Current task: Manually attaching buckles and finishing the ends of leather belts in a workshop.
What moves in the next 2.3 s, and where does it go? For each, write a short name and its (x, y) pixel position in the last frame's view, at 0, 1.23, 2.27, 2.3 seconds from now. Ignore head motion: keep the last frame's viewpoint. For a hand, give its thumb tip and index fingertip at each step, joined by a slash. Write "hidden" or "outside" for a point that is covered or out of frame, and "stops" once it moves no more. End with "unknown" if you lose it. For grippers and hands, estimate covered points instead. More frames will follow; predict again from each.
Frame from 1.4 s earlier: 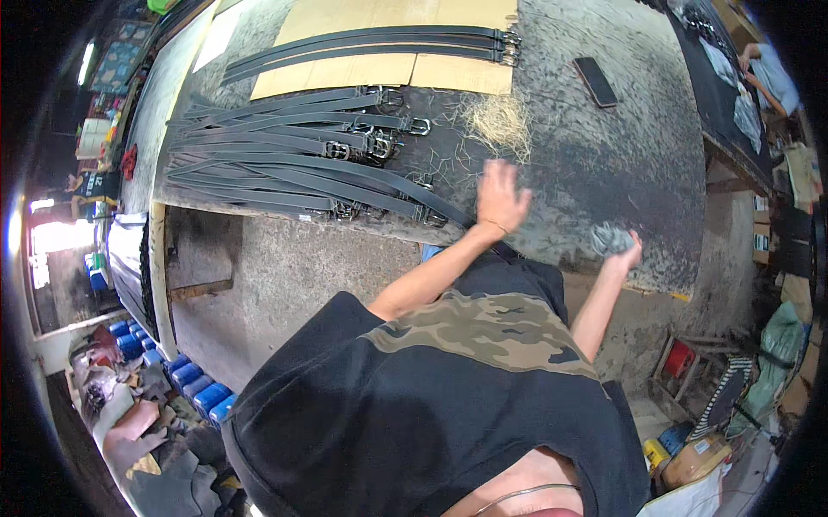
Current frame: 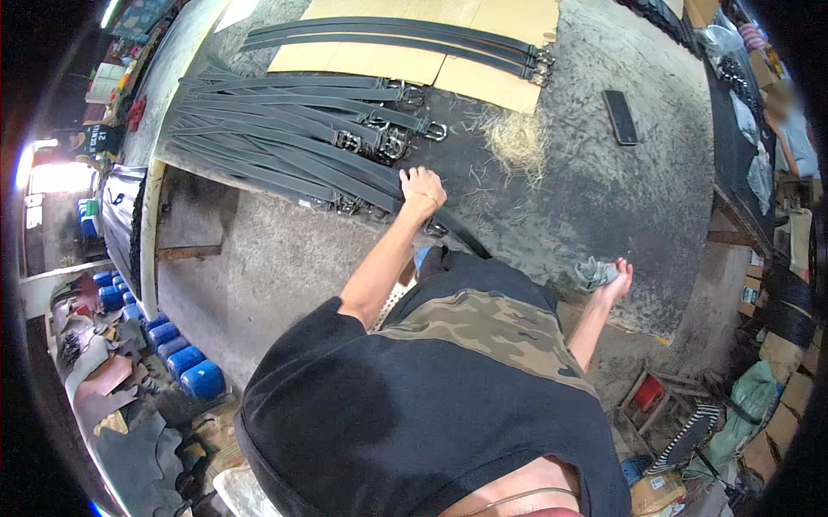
crumpled grey cloth: (595, 273) (588, 270) (590, 256) (593, 256)
left hand: (441, 193)/(426, 175) (450, 128)/(440, 137) (539, 193)/(527, 159) (542, 195)/(532, 161)
right hand: (623, 258)/(629, 261) (618, 255)/(624, 260) (622, 236)/(629, 239) (625, 236)/(632, 238)

